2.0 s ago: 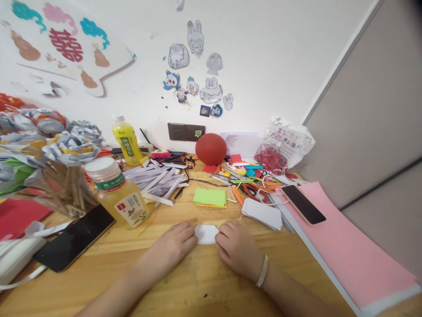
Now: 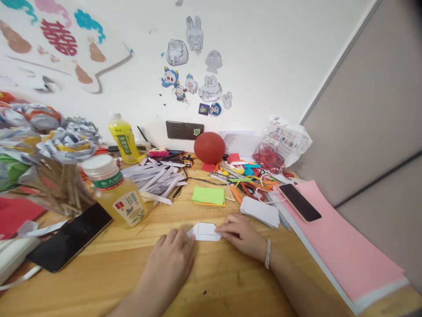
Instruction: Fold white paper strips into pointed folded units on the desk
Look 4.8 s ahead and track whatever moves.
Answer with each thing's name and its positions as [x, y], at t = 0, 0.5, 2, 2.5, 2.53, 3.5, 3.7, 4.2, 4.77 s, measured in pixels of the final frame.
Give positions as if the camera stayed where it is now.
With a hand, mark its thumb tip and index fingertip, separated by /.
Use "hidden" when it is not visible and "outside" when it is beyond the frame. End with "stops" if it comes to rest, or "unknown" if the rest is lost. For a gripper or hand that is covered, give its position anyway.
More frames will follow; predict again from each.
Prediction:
white folded paper strip: [205, 232] [203, 245] [206, 234] stops
left hand: [189, 248]/[192, 241] [194, 250]/[202, 223] [194, 238]/[194, 243] [195, 236]/[194, 242] [195, 236]/[194, 242] [188, 247]/[192, 247] [187, 248]/[190, 249] [186, 255]/[192, 252] [183, 253]/[190, 246]
right hand: [222, 236]/[216, 235] [215, 246]/[202, 242] [216, 238]/[217, 238] stops

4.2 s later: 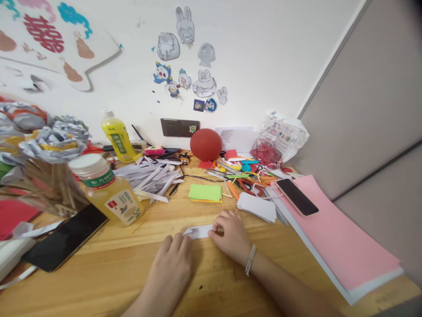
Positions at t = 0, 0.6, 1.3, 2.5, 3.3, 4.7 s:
white folded paper strip: [200, 232] [201, 231] [201, 231] [204, 230] [202, 228] [202, 242]
left hand: [183, 252]/[189, 248] [179, 250]/[188, 243] [182, 253]/[187, 253] [187, 243]/[194, 235] [191, 226]/[190, 230] [198, 240]/[193, 252]
right hand: [212, 232]/[215, 234] [212, 233]/[216, 232] [215, 233]/[216, 231] [214, 232]/[212, 228] [208, 223]/[210, 224] [201, 241]/[207, 244]

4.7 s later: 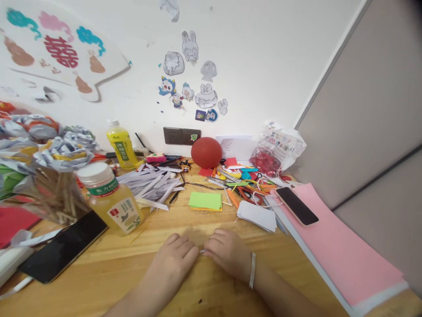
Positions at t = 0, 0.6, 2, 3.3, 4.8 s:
white folded paper strip: [202, 252] [201, 243] [202, 247] hidden [163, 192]
left hand: [198, 250]/[193, 262] [192, 244]/[186, 254] [192, 249]/[183, 259] [199, 258]/[192, 269] [172, 228]/[175, 216]
right hand: [201, 251]/[207, 254] [210, 241]/[211, 244] [211, 243]/[211, 246] [198, 259]/[203, 264] [175, 213]/[167, 196]

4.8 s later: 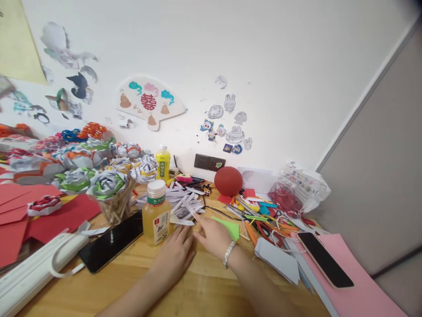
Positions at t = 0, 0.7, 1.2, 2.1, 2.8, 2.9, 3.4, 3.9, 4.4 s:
white paper strip: [277, 259] [277, 259] [270, 250] [226, 280] [223, 274] [223, 272] stops
left hand: [192, 248]/[195, 236] [194, 246]/[198, 238] [193, 246]/[198, 238] [214, 290]/[206, 304] outside/[228, 302] outside/[229, 300] outside/[228, 294] outside/[228, 295] outside/[228, 294]
right hand: [198, 233]/[194, 214] [273, 262]/[264, 253] [275, 256]/[270, 262] [232, 294]/[228, 303] [234, 282]/[226, 279] [234, 279]/[226, 277] [228, 276]/[228, 274] [228, 276]/[228, 274] [229, 278]/[232, 274]

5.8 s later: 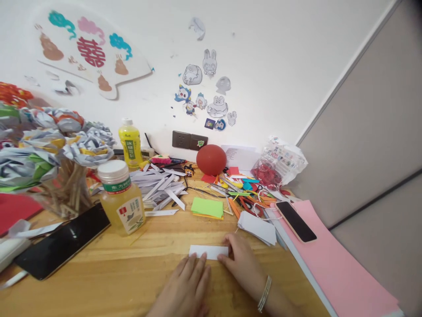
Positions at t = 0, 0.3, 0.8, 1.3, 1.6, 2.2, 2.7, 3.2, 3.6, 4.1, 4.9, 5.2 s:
white paper strip: [209, 252] [209, 250] [206, 253] [199, 267] [201, 266] [199, 268] [199, 263] [201, 249] [201, 245] stops
left hand: [195, 305]/[210, 270] [197, 277]/[208, 249] [199, 257]/[197, 276] [211, 272]/[202, 287] [211, 272]/[202, 289] [205, 285]/[196, 295] [210, 275]/[199, 282] [200, 250]/[185, 270] [201, 255]/[196, 268] [199, 245]/[197, 261] [200, 262]/[192, 269] [201, 266]/[201, 267]
right hand: [223, 256]/[221, 247] [218, 256]/[214, 259] [204, 245]/[208, 261] [201, 256]/[206, 279] [199, 261]/[207, 274] [197, 276]/[196, 263] [212, 249]/[201, 243] [213, 246]/[213, 254] [210, 243]/[209, 224] [203, 260]/[197, 257] [199, 257]/[204, 260] [202, 264]/[202, 264]

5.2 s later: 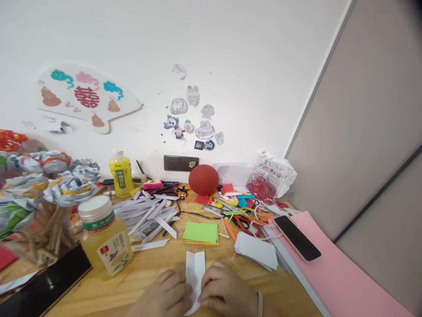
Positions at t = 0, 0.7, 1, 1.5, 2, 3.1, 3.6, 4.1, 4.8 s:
white paper strip: [194, 278] [195, 276] [196, 275] [196, 273] stops
left hand: [194, 308]/[194, 309] [195, 300]/[194, 307] [194, 293]/[190, 300] [191, 290]/[191, 298] [195, 288]/[192, 295] [197, 289]/[193, 292] [197, 288]/[194, 291] [198, 288]/[194, 292] [189, 279]/[187, 275]
right hand: [197, 304]/[197, 305] [200, 304]/[204, 297] [199, 301]/[203, 294] [201, 293]/[204, 291] [201, 293]/[204, 291] [207, 288]/[206, 291] [201, 290]/[207, 289] [207, 286]/[209, 282] [202, 298]/[206, 275]

